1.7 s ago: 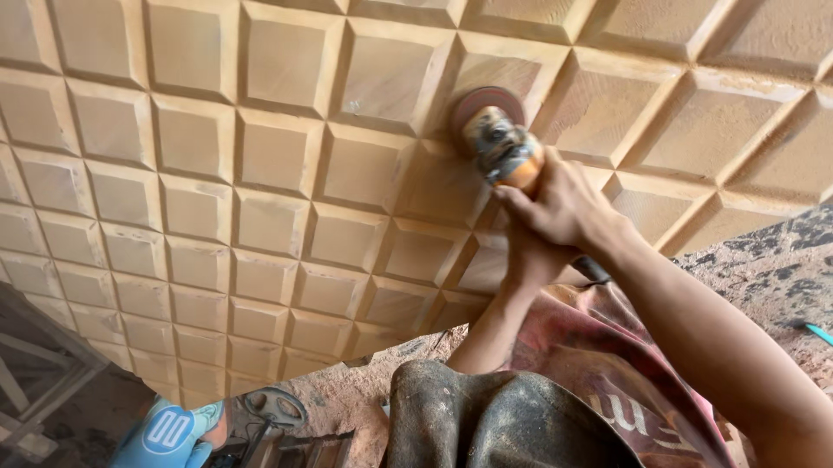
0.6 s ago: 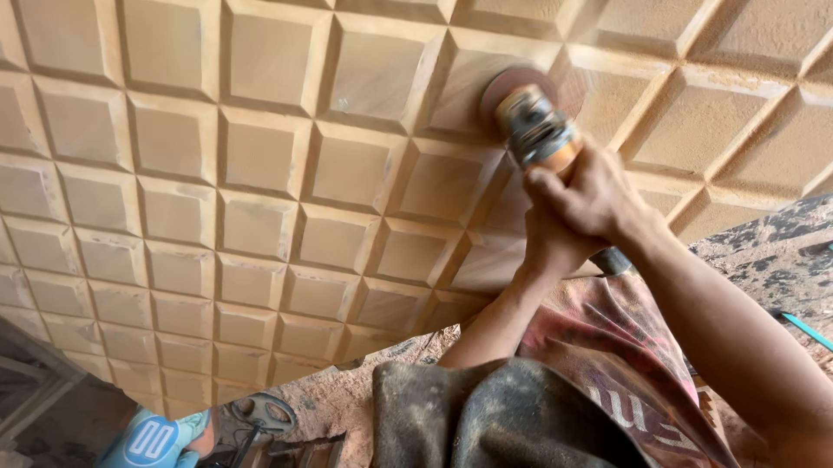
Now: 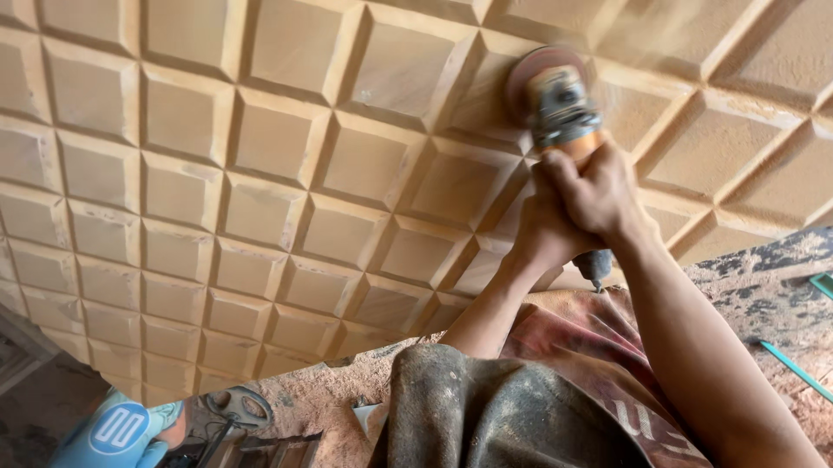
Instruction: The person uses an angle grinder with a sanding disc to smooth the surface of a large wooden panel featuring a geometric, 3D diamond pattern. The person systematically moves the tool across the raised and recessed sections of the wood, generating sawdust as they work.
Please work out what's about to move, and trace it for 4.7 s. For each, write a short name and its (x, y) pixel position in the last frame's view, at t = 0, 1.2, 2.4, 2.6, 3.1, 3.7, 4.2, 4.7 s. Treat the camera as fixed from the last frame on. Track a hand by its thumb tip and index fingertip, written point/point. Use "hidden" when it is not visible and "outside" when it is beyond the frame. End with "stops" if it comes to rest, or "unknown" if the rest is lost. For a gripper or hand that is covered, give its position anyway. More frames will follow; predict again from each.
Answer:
orange angle grinder with sanding disc: (566, 126) outside (569, 44) (647, 26) (594, 4) outside (606, 52) (629, 53)
black power cord: hidden (579, 296) (455, 244) stops
left hand: (610, 216)/(589, 164) (489, 352)/(480, 340) (678, 145)/(596, 82) (730, 144)/(644, 79) (670, 129)/(591, 66) (678, 114)/(613, 47) (686, 163)/(627, 100) (735, 141)/(687, 88)
right hand: (550, 151)/(554, 134) outside (562, 69)/(572, 59) (641, 48)/(635, 57) (586, 31)/(595, 31) outside/(616, 36) (597, 73)/(613, 45) (632, 73)/(645, 48)

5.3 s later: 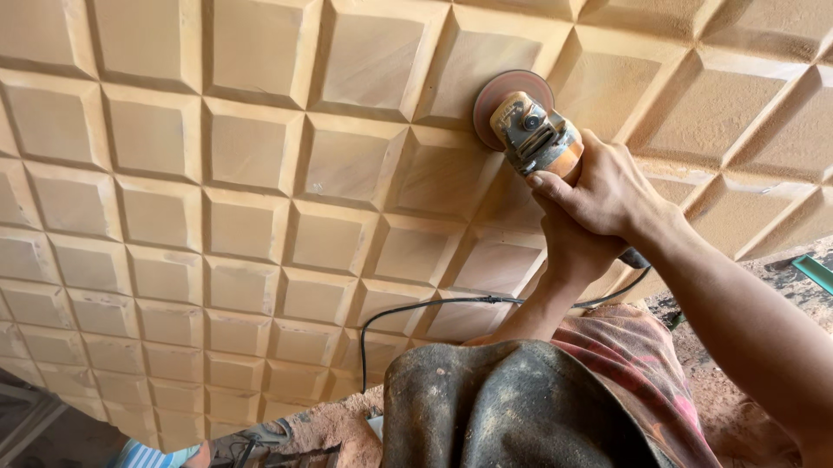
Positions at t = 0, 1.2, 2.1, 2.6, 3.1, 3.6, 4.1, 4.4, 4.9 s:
orange angle grinder with sanding disc: (543, 146) (559, 91) (610, 204) (595, 230) (551, 217) (541, 214) (564, 216) (578, 246) (540, 252)
left hand: (647, 215)/(601, 176) (616, 205)/(577, 149) (658, 279)/(603, 222) (644, 309)/(605, 251) (601, 302)/(571, 246) (598, 306)/(562, 246) (604, 302)/(579, 250) (640, 325)/(615, 276) (618, 311)/(591, 274)
right hand: (540, 170)/(564, 131) (545, 120)/(545, 124) (600, 236)/(605, 206) (582, 257)/(589, 234) (540, 242)/(560, 218) (530, 240)/(549, 216) (555, 246)/(574, 222) (569, 276)/(591, 242) (536, 284)/(557, 239)

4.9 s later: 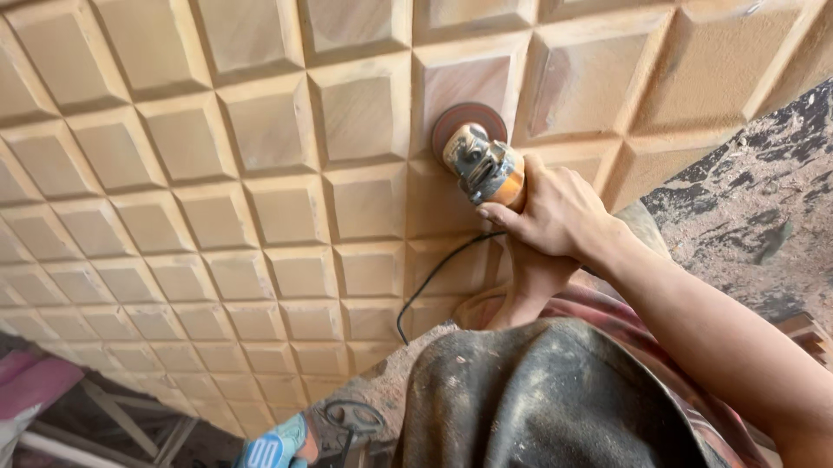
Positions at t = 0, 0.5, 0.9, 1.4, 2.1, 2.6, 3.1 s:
orange angle grinder with sanding disc: (493, 174) (503, 158) (560, 133) (558, 106) (491, 147) (692, 75) (595, 147)
left hand: (602, 221)/(562, 186) (592, 224)/(554, 180) (645, 218)/(608, 169) (631, 202)/(592, 151) (585, 220)/(536, 165) (754, 208)/(669, 125) (746, 189)/(647, 151)
right hand: (489, 209)/(511, 156) (497, 190)/(516, 150) (543, 170)/(568, 134) (537, 143)/(555, 120) (482, 173)/(496, 147) (689, 106)/(683, 129) (600, 182)/(601, 157)

